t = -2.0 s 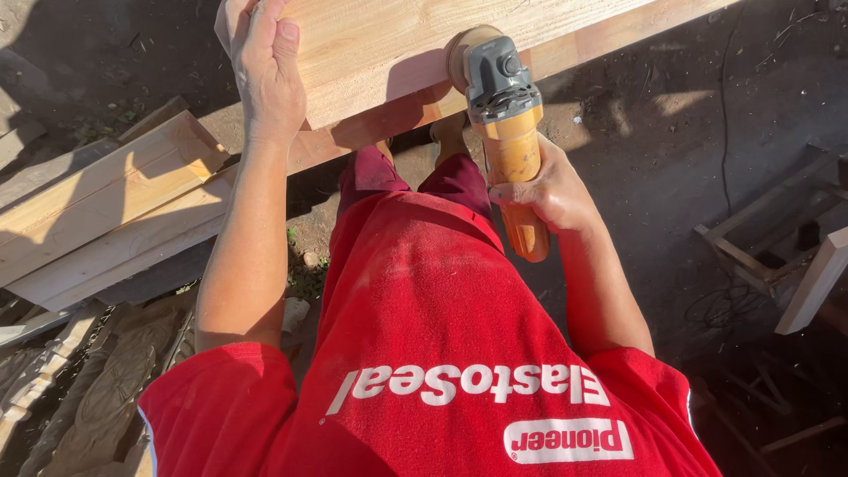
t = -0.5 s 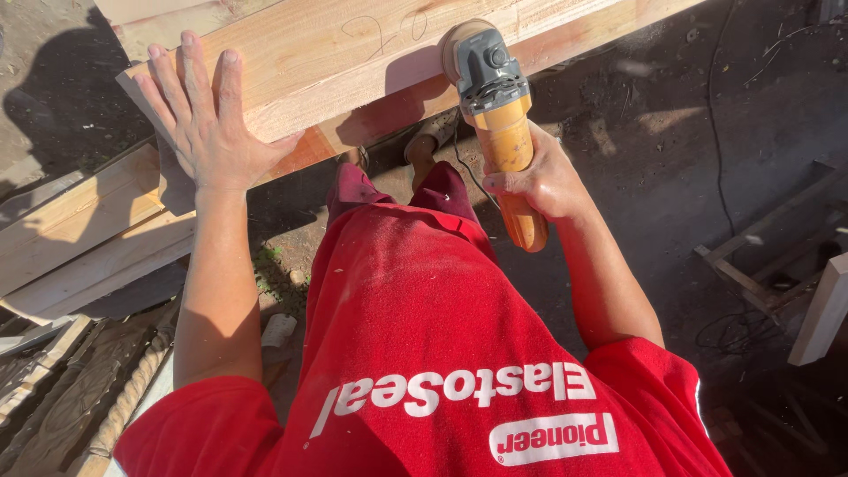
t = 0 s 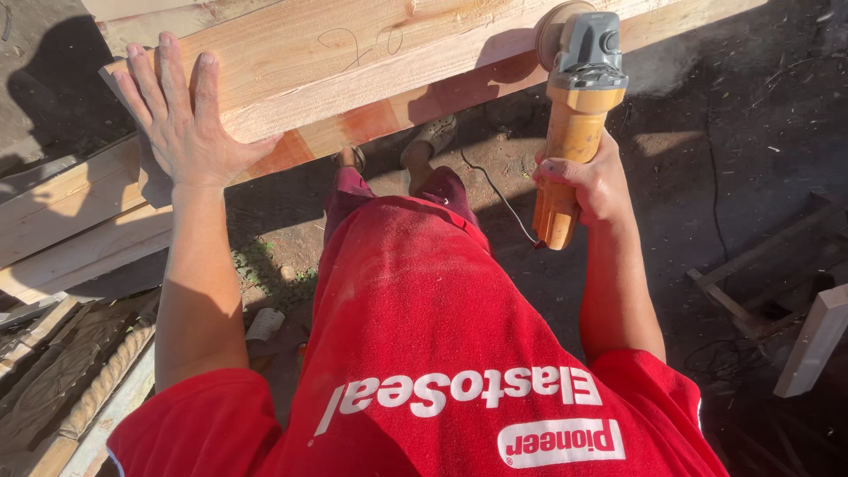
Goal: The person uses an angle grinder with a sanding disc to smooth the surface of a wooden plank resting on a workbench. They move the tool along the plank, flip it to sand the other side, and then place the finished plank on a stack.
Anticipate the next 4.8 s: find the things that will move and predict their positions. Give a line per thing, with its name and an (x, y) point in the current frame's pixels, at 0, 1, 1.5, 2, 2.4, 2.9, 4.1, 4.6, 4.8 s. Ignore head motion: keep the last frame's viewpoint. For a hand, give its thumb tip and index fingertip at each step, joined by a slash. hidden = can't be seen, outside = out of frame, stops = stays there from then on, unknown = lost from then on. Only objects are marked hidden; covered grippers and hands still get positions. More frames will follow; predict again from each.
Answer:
yellow angle grinder: (578, 122) (674, 95) (600, 116) (439, 143) (359, 143) (326, 153) (277, 184) (285, 182) (325, 173)
pale wooden plank with stepped edge: (391, 50) (405, 45) (432, 16) outside stops
left hand: (263, 136)/(205, 59) (258, 136)/(193, 49) (272, 129)/(205, 52) (408, 187)/(385, 156) (361, 177)/(389, 149) (330, 179)/(360, 157) (278, 203)/(315, 175) (290, 195)/(329, 169) (325, 186)/(367, 162)
right hand: (544, 165)/(552, 129) (642, 136)/(640, 106) (573, 162)/(574, 131) (435, 199)/(435, 162) (362, 204)/(360, 161) (337, 211)/(329, 162) (288, 234)/(281, 204) (285, 236)/(284, 200) (316, 228)/(319, 183)

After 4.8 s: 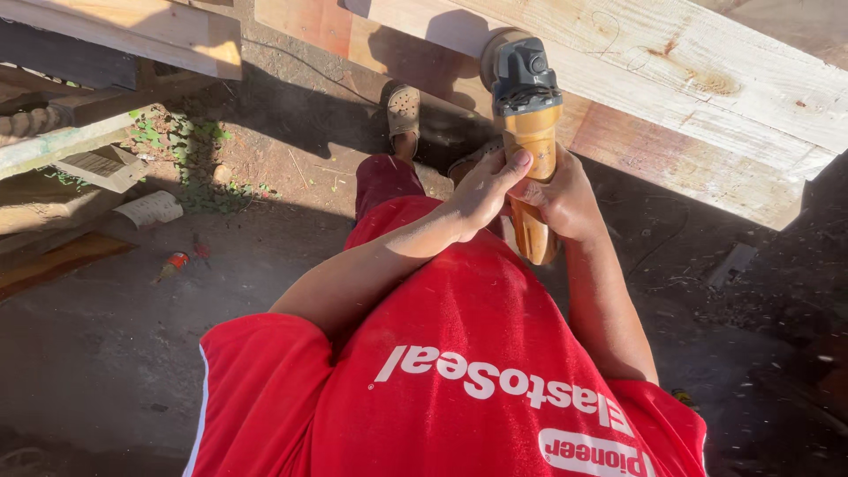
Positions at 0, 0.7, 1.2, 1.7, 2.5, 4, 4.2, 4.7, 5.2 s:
yellow angle grinder: (527, 138) (480, 122) (490, 134) (567, 152) (490, 127) (546, 140) (496, 125) (527, 129) (550, 142)
left hand: (522, 150)/(537, 149) (473, 139)/(494, 138) (485, 147)/(508, 151) (570, 173)/(578, 176) (488, 142)/(511, 136) (546, 162)/(555, 159) (491, 143)/(509, 145) (527, 150)/(533, 149) (549, 167)/(548, 163)
right hand: (508, 184)/(516, 143) (462, 175)/(469, 135) (472, 185)/(471, 148) (544, 198)/(546, 169) (470, 176)/(472, 141) (525, 188)/(530, 153) (477, 175)/(483, 138) (503, 182)/(508, 137) (526, 193)/(531, 146)

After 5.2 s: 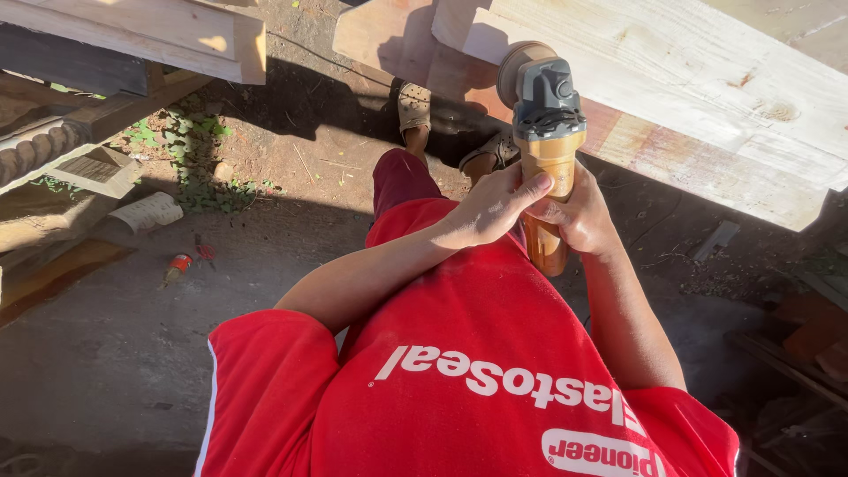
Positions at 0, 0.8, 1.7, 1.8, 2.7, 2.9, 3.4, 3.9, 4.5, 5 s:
yellow angle grinder: (546, 151) (567, 153) (663, 182) (631, 169) (668, 190) (685, 208) (608, 160) (657, 176) (695, 195) (655, 177)
left hand: (545, 177)/(544, 172) (562, 173)/(565, 179) (660, 193)/(645, 196) (629, 181)/(617, 185) (675, 198)/(655, 202) (683, 218)/(657, 222) (606, 166)/(601, 166) (655, 187)/(646, 194) (693, 203)/(676, 210) (664, 189)/(647, 192)
right hand: (521, 203)/(527, 154) (549, 204)/(559, 157) (645, 215)/(649, 188) (617, 207)/(625, 179) (654, 217)/(660, 190) (661, 235)/(659, 215) (596, 195)/(600, 159) (642, 212)/(644, 178) (676, 224)/(679, 196) (634, 214)/(641, 185)

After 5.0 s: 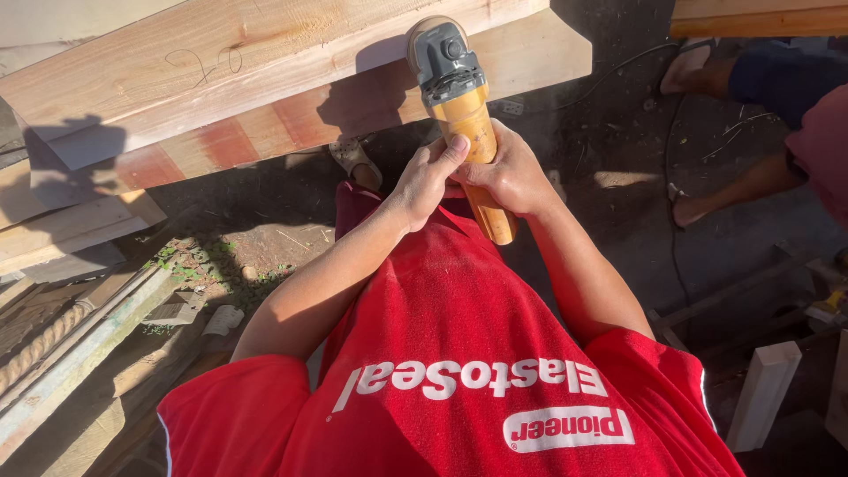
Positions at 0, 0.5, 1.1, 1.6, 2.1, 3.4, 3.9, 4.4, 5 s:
yellow angle grinder: (462, 122) (468, 126) (385, 148) (408, 142) (256, 180) (300, 170) (269, 172) (370, 141) (348, 147)
left hand: (462, 135)/(483, 134) (468, 140)/(488, 142) (378, 164)/(414, 152) (414, 165)/(443, 157) (255, 203)/(302, 180) (304, 193)/(343, 175) (267, 189)/(317, 178) (362, 158)/(400, 145) (346, 164)/(379, 153)
right hand: (459, 171)/(461, 134) (460, 173)/(461, 136) (389, 196)/(386, 156) (406, 199)/(403, 168) (277, 230)/(272, 192) (308, 225)/(300, 190) (266, 224)/(272, 185) (366, 191)/(364, 155) (346, 196)/(345, 160)

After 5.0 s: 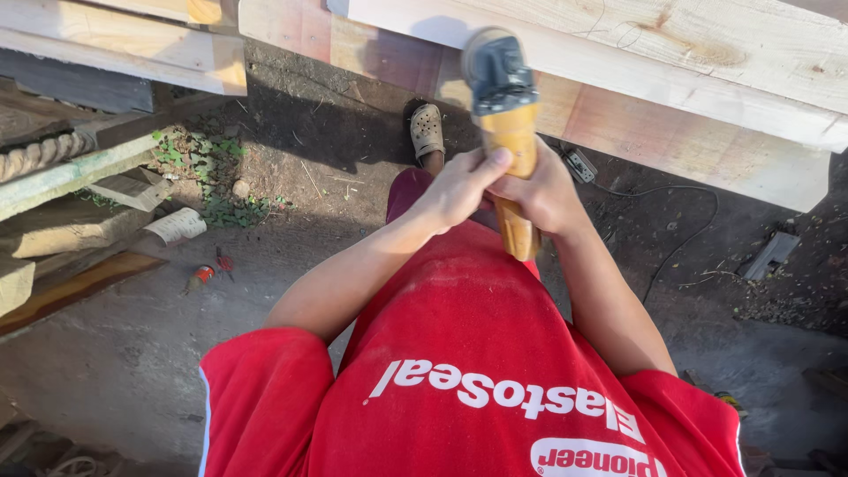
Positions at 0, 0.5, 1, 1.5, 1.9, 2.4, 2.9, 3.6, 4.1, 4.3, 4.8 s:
yellow angle grinder: (507, 135) (509, 132) (411, 114) (559, 152) (665, 194) (538, 145) (694, 189) (700, 156) (689, 128) (735, 139) (577, 118)
left hand: (502, 151)/(514, 153) (508, 156)/(518, 159) (405, 131)/(436, 135) (554, 166)/(556, 171) (663, 204)/(634, 219) (531, 162)/(539, 168) (692, 199)/(665, 211) outside outside outside outside
right hand: (490, 181)/(497, 146) (482, 184)/(487, 146) (403, 166)/(422, 125) (543, 194)/(549, 157) (630, 215)/(637, 188) (530, 192)/(543, 155) (664, 218)/(672, 190) (663, 194)/(666, 172) (659, 152)/(661, 137) (700, 156)/(702, 140) (553, 136)/(556, 131)

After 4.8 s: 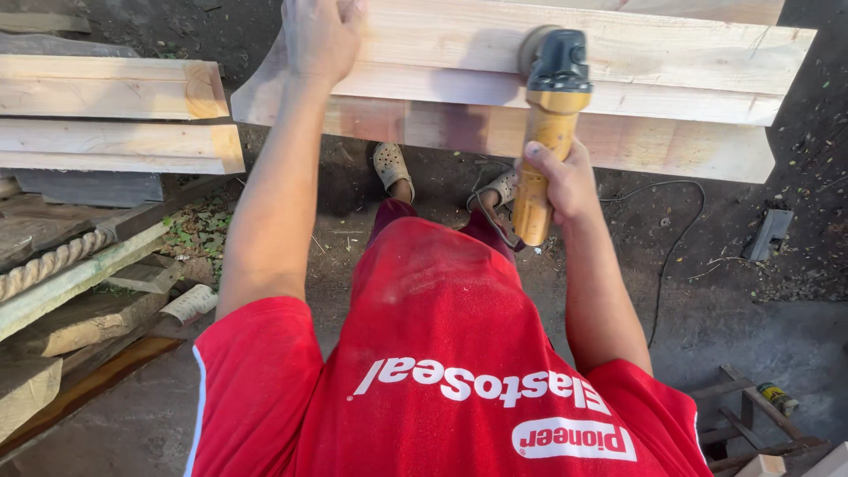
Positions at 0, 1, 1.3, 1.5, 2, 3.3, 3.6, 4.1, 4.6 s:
yellow angle grinder: (550, 130) (428, 115) (395, 108) (438, 103) (533, 106) (440, 93) (386, 81) (547, 116) (645, 136)
pale wooden plank with stepped edge: (563, 61) (405, 66) (346, 66) (369, 57) (432, 49) (380, 76) (397, 68) (476, 76) (548, 80)
left hand: (360, 4)/outside (296, 16)/(320, 5) (289, 14)/(305, 4) (326, 31)/(303, 11) (339, 39)/(310, 11) (305, 32)/outside (300, 39)/(305, 1) (323, 33)/(304, 6) (461, 67)/(429, 12)
right hand: (532, 148)/(534, 144) (419, 145)/(424, 135) (382, 134)/(393, 122) (422, 127)/(430, 117) (519, 126)/(522, 120) (422, 110)/(430, 103) (371, 110)/(384, 104) (534, 126)/(534, 126) (634, 132)/(628, 133)

